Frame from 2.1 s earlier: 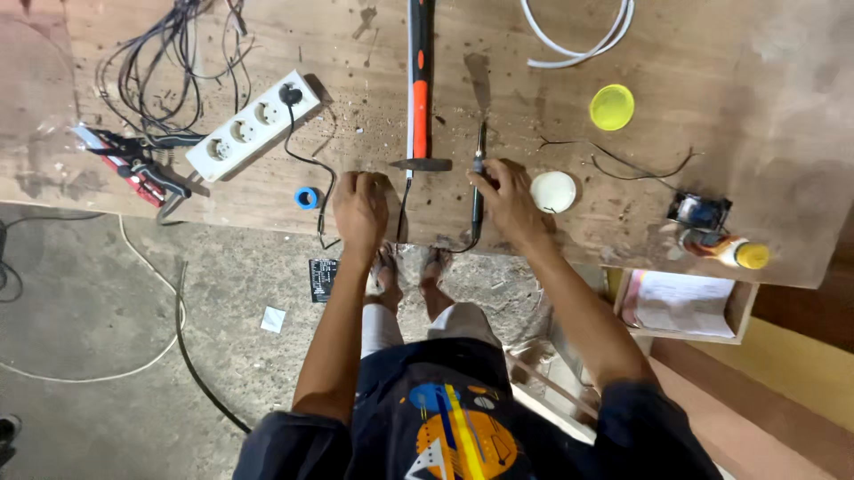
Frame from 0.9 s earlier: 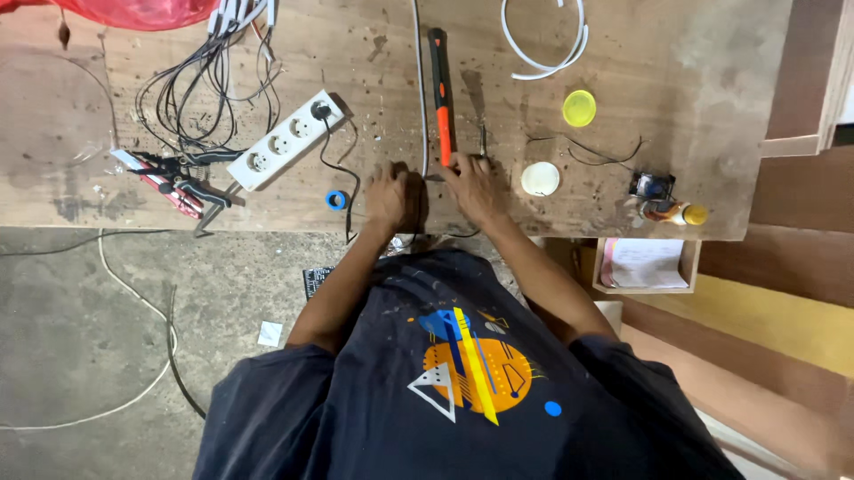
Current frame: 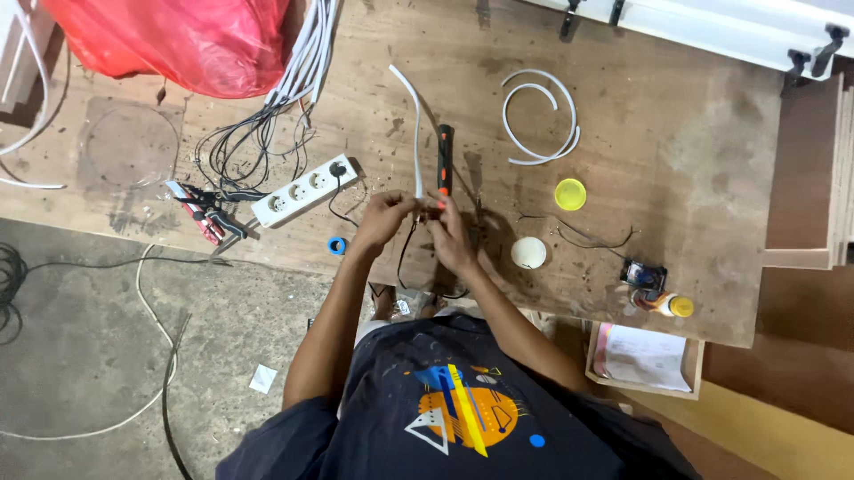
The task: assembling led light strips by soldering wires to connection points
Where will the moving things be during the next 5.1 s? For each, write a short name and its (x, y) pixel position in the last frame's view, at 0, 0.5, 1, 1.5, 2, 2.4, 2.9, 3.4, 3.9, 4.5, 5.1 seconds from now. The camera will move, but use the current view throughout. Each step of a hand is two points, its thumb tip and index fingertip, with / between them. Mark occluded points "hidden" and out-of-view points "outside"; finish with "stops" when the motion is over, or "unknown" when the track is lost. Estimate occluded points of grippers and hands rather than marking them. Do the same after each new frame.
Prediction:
white LED strip with black lead: (418, 123) (433, 197) (360, 301) (305, 336) (317, 354) (334, 352) (369, 334) (370, 267) (244, 104) outside (315, 8)
left hand: (416, 206)/(419, 213) (395, 233)/(410, 203) (336, 310)/(352, 285) (265, 338)/(301, 312) (277, 356)/(313, 323) (302, 352)/(331, 322) (335, 323)/(358, 317) (341, 292)/(314, 290) (261, 171)/(296, 205) (222, 41)/(237, 63) (277, 97)/(285, 110)
right hand: (428, 225)/(426, 192) (419, 207)/(406, 179) (376, 322)/(360, 294) (318, 368)/(326, 369) (335, 382)/(328, 365) (357, 380)/(347, 362) (377, 339)/(383, 343) (412, 283)/(409, 302) (365, 139)/(315, 163) outside outside

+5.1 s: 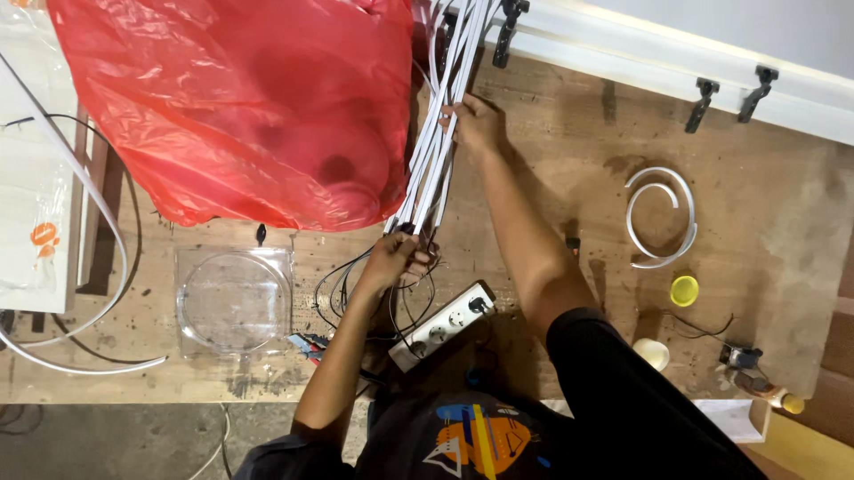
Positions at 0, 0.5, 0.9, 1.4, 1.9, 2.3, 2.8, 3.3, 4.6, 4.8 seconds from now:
white LED strip with black lead: (451, 127) (437, 148) hidden hidden hidden hidden hidden hidden hidden hidden
plain white LED strip: (691, 207) (691, 207) (691, 207) (691, 207) (691, 207) (691, 207) (691, 207) (691, 207) (705, 262) (667, 277)
bundle of white LED strips with black wires: (430, 140) (430, 140) (434, 142) (433, 158) (435, 166) (437, 167) (548, 327) stops
left hand: (415, 237)/(421, 247) (410, 239)/(413, 248) (402, 286)/(410, 296) (405, 262)/(372, 243) (403, 254)/(392, 238) (414, 254)/(399, 239) (463, 279)/(443, 259) (574, 347)/(565, 302) (656, 369)/(647, 372) (669, 377)/(669, 372)
right hand: (460, 104)/(467, 96) (429, 166)/(423, 151) (429, 225)/(409, 208) (429, 261)/(443, 237) (409, 269)/(412, 259) (411, 286)/(407, 276) (453, 293)/(448, 271) (646, 329)/(576, 304) (718, 323)/(705, 312) (675, 350)/(662, 335)

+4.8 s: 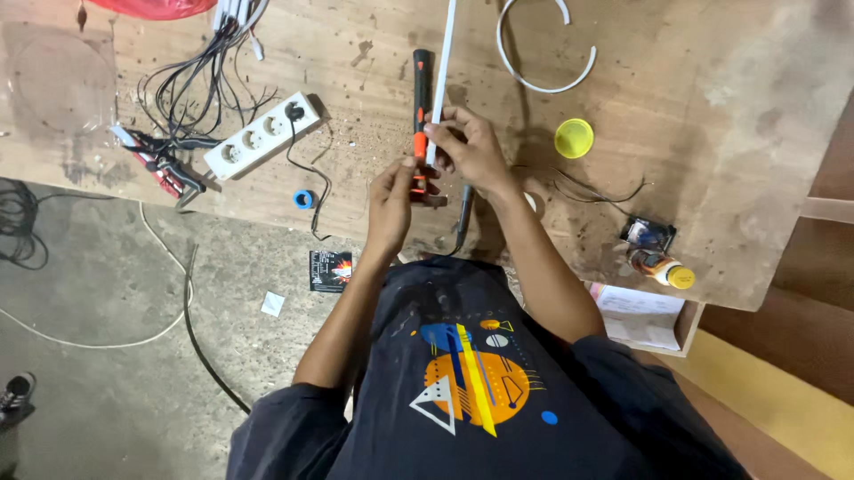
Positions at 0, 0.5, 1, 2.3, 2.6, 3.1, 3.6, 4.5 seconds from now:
hammer with orange and black handle: (420, 131) (420, 131) (420, 131) (428, 128) (413, 101) (412, 113) (410, 118) (413, 128)
plain white LED strip: (446, 51) (417, 84) (427, 72) (413, 65) (417, 87) (409, 135) (403, 146) (402, 169)
left hand: (411, 157)/(429, 164) (394, 215)/(394, 221) (389, 192)/(390, 209) (392, 180)/(392, 189) (394, 193)/(397, 199) (390, 195)/(392, 195) (389, 195)/(389, 195) (367, 226)/(364, 222)
right hand: (425, 127)/(428, 120) (397, 164)/(406, 162) outside (414, 209)/(410, 190) (391, 183)/(391, 167) (397, 191)/(394, 178) (396, 194)/(390, 180) (368, 214)/(372, 211)

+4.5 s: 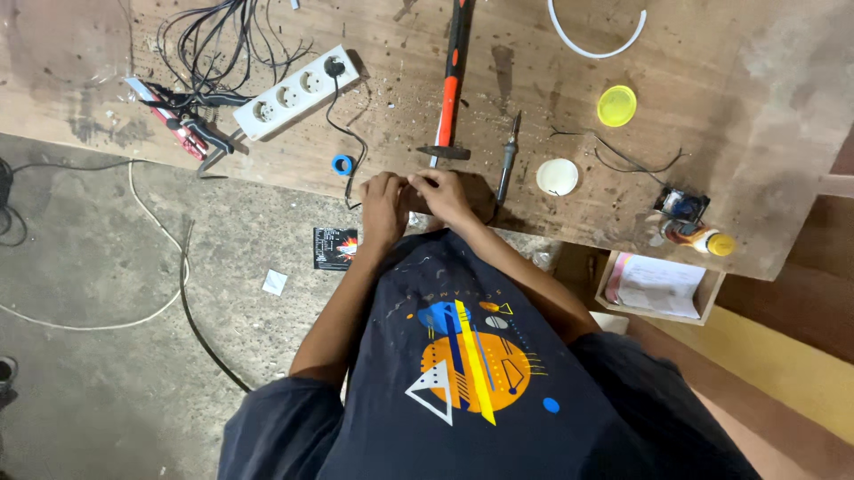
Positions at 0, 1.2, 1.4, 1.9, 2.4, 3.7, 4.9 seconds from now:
grey soldering iron: (510, 155) (510, 155) (510, 155) (510, 155) (510, 155) (452, 249) (471, 265)
left hand: (409, 188)/(406, 184) (414, 205)/(423, 195) (414, 196)/(422, 190) (420, 192)/(427, 186) (416, 199)/(422, 188) (415, 222)/(414, 219) (412, 215)/(410, 217)
right hand: (408, 177)/(410, 174) (425, 193)/(427, 191) (435, 186)/(435, 184) (462, 181)/(459, 186) (491, 162)/(488, 166) (450, 257)/(454, 256) (472, 266)/(468, 264)

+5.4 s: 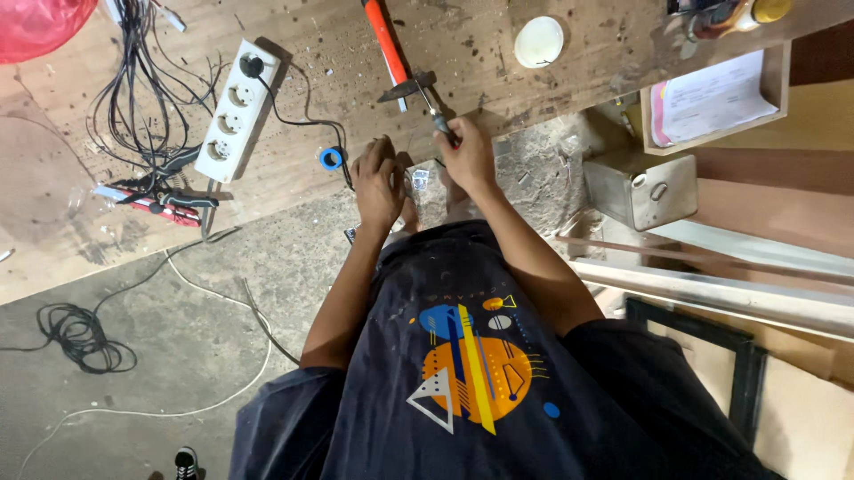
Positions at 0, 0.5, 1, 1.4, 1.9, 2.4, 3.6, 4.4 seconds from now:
grey soldering iron: (442, 124) (452, 122) (445, 127) (445, 126) (451, 132) (456, 129) (466, 92) (466, 92)
small thin stick: hidden hidden hidden hidden hidden hidden (553, 58) (469, 84)
left hand: (400, 169)/(397, 169) (401, 169)/(399, 165) (401, 166)/(397, 167) (401, 167)/(397, 168) (400, 165)/(396, 168) (401, 160)/(397, 163) (358, 124)/(357, 125) (368, 123)/(363, 122)
right hand: (433, 136)/(444, 127) (441, 135)/(459, 126) (451, 126)/(443, 147) (440, 132)/(452, 128) (441, 144)/(458, 136) (456, 136)/(453, 147) (549, 65)/(558, 53) (474, 85)/(472, 86)

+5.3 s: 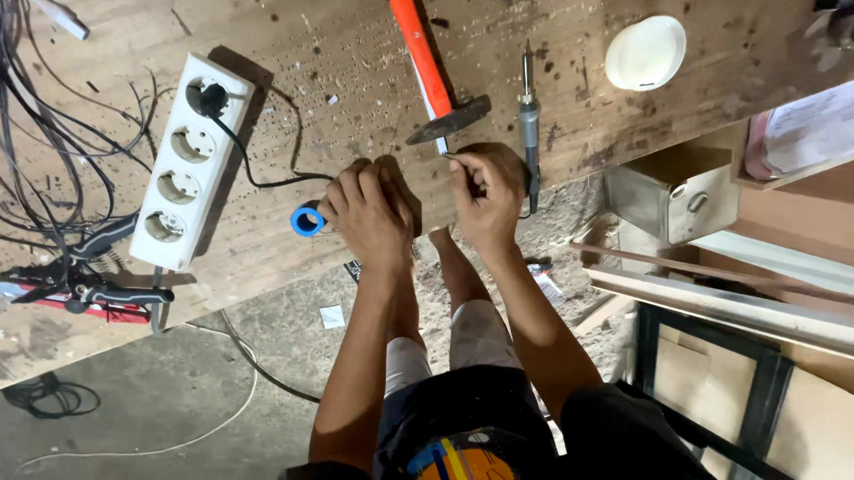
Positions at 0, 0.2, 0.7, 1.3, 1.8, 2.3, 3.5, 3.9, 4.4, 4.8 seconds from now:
left hand: (382, 172)/(378, 170) (383, 175)/(379, 172) (380, 172)/(380, 173) (381, 172)/(380, 176) (388, 173)/(385, 180) (397, 186)/(399, 188) (414, 209)/(406, 213) stops

